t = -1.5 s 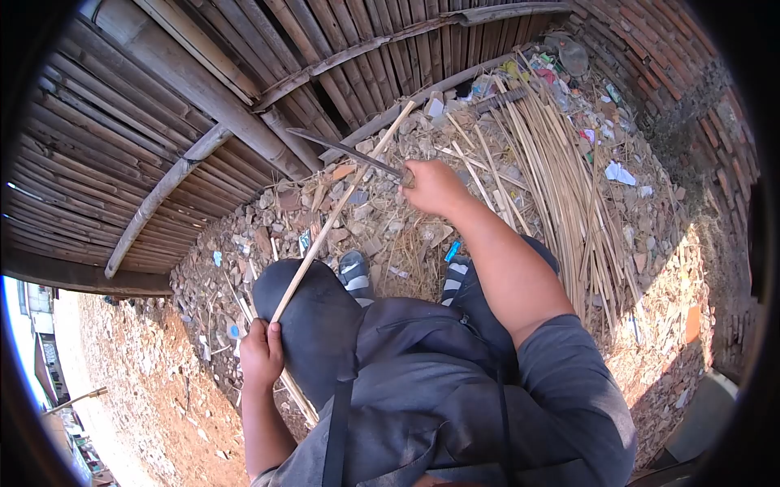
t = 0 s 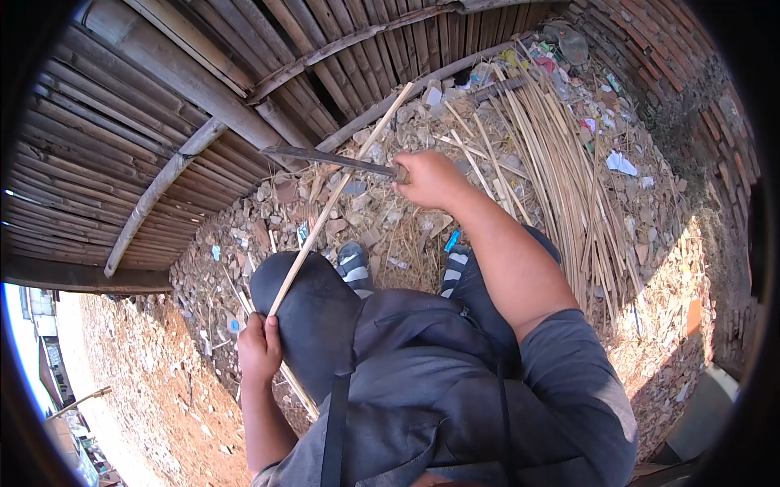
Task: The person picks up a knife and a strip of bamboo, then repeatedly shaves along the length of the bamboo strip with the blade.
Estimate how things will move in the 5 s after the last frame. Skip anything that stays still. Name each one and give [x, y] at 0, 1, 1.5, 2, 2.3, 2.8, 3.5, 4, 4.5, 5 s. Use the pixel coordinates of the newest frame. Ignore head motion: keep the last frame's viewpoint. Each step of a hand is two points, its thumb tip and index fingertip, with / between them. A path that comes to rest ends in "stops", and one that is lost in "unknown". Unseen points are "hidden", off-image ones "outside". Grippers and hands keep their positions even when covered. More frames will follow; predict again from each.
long dark-bladed knife: [344, 161] [349, 152] [340, 175] [321, 197] [348, 159] [338, 177] [343, 169] [334, 185] [327, 181] [335, 162]
right hand: [395, 188]/[399, 168] [399, 185]/[398, 164] [401, 192]/[400, 173] [389, 209]/[383, 191] [398, 188]/[400, 169] [396, 192]/[396, 173] [393, 195]/[394, 178] [393, 200]/[393, 181] [388, 201]/[389, 181] [389, 194]/[391, 175]

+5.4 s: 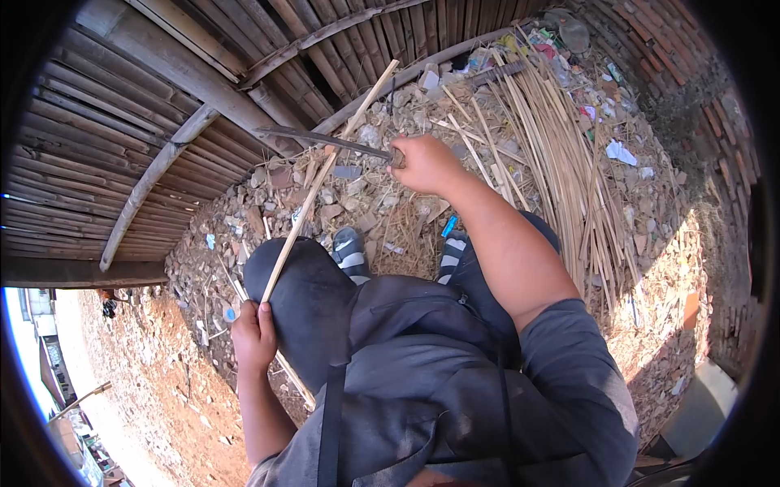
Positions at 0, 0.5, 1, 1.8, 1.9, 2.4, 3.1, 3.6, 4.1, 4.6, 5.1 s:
long dark-bladed knife: [341, 142] [321, 168] [334, 145] [328, 152] [328, 153] [328, 152] [329, 152] [339, 153] [349, 128] [345, 145] [327, 166]
right hand: [391, 172]/[395, 155] [380, 187]/[380, 171] [385, 177]/[388, 157] [385, 181]/[386, 161] [385, 181]/[385, 160] [385, 180]/[388, 166] [384, 179]/[383, 157] [394, 176]/[392, 158] [396, 165]/[401, 150] [394, 173]/[394, 154] [390, 183]/[387, 165]

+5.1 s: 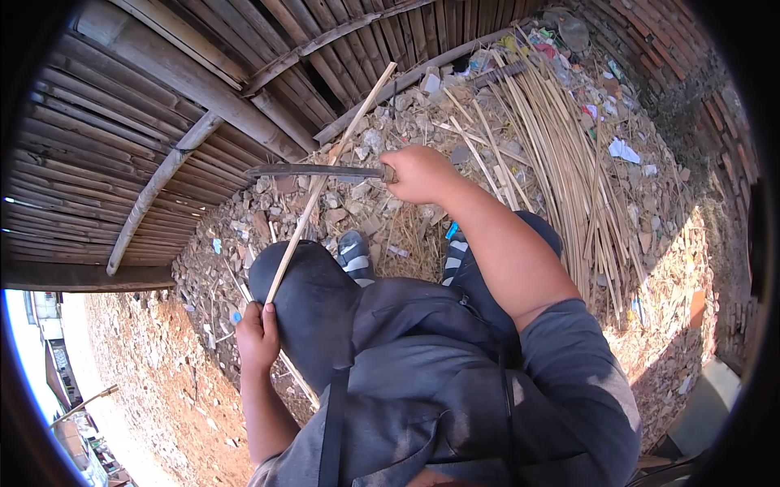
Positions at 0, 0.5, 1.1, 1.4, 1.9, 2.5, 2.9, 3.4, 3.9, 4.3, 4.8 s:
long dark-bladed knife: [329, 170] [324, 161] [329, 162] [328, 161] [328, 160] [317, 190] [341, 141] [334, 154] [334, 153] [350, 133] [321, 185]
right hand: [390, 187]/[388, 168] [382, 186]/[383, 169] [390, 184]/[392, 171] [389, 186]/[389, 172] [389, 186]/[386, 172] [390, 197]/[383, 182] [396, 173]/[397, 154] [394, 181]/[395, 163] [389, 184]/[389, 166] [397, 169]/[402, 149] [382, 197]/[377, 177]

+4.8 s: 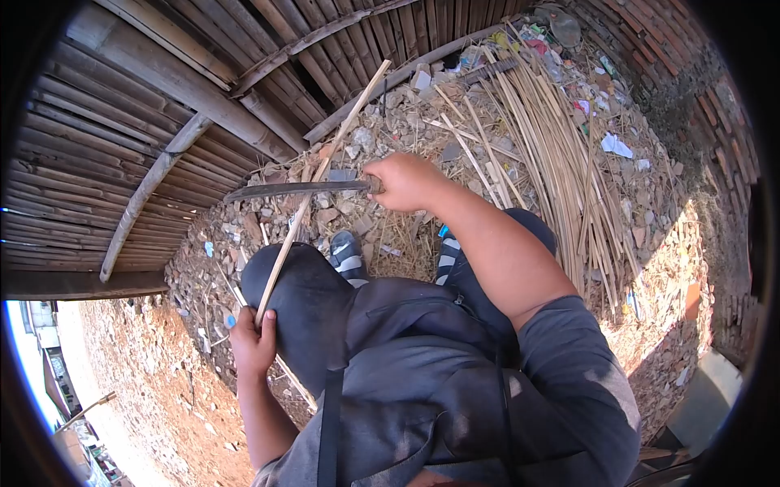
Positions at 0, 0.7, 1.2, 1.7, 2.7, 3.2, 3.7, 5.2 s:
long dark-bladed knife: [312, 186] [311, 183] [318, 160] [316, 170] [317, 170] [317, 170] [325, 157] [346, 128]
right hand: [374, 197]/[368, 177] [374, 197]/[372, 178] [376, 185]/[378, 168] [372, 193]/[372, 174] [373, 194]/[373, 174] [373, 195]/[370, 173] [387, 180]/[384, 162] [388, 168]/[392, 146]

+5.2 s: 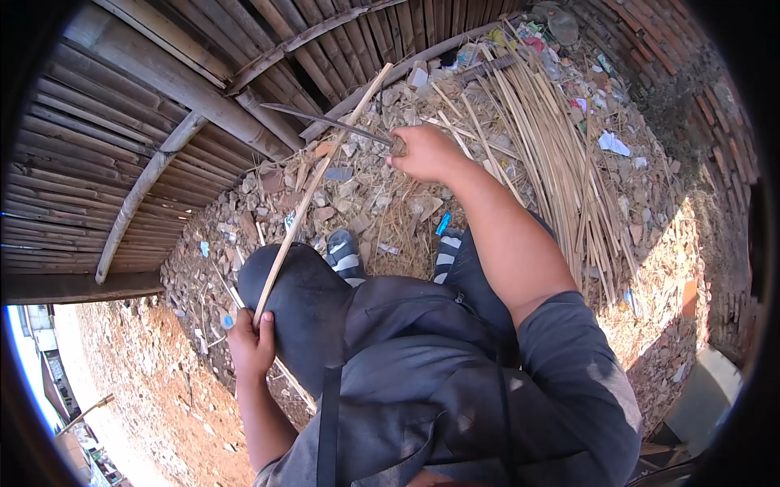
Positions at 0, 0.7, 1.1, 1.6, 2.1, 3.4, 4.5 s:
long dark-bladed knife: [344, 125] [318, 167] [324, 186] [319, 202] [316, 204] [352, 115] [326, 156]
right hand: [387, 166]/[391, 144] [382, 186]/[382, 163] [387, 202]/[382, 176] [385, 200]/[381, 181] [387, 202]/[377, 184] [392, 162]/[396, 137] [378, 174]/[378, 155]

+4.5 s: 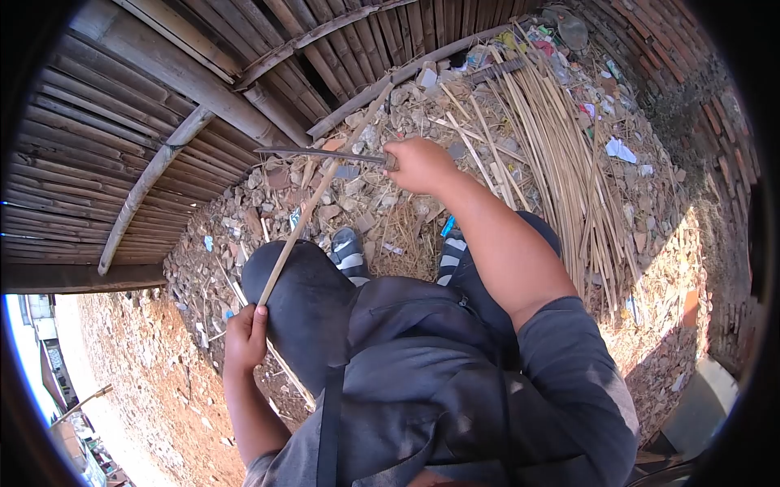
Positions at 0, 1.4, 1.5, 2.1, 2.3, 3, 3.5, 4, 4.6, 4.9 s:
long dark-bladed knife: [334, 155] [330, 163] [323, 170] [309, 185] [321, 171] [338, 155] [346, 146] [322, 165] [350, 141] [318, 172]
right hand: [385, 175]/[386, 155] [386, 182]/[390, 167] [385, 189]/[385, 173] [376, 194]/[373, 175] [383, 184]/[384, 168] [395, 171]/[392, 157] [395, 171]/[393, 155] [389, 175]/[383, 160] [389, 173]/[386, 156] [377, 189]/[378, 172]

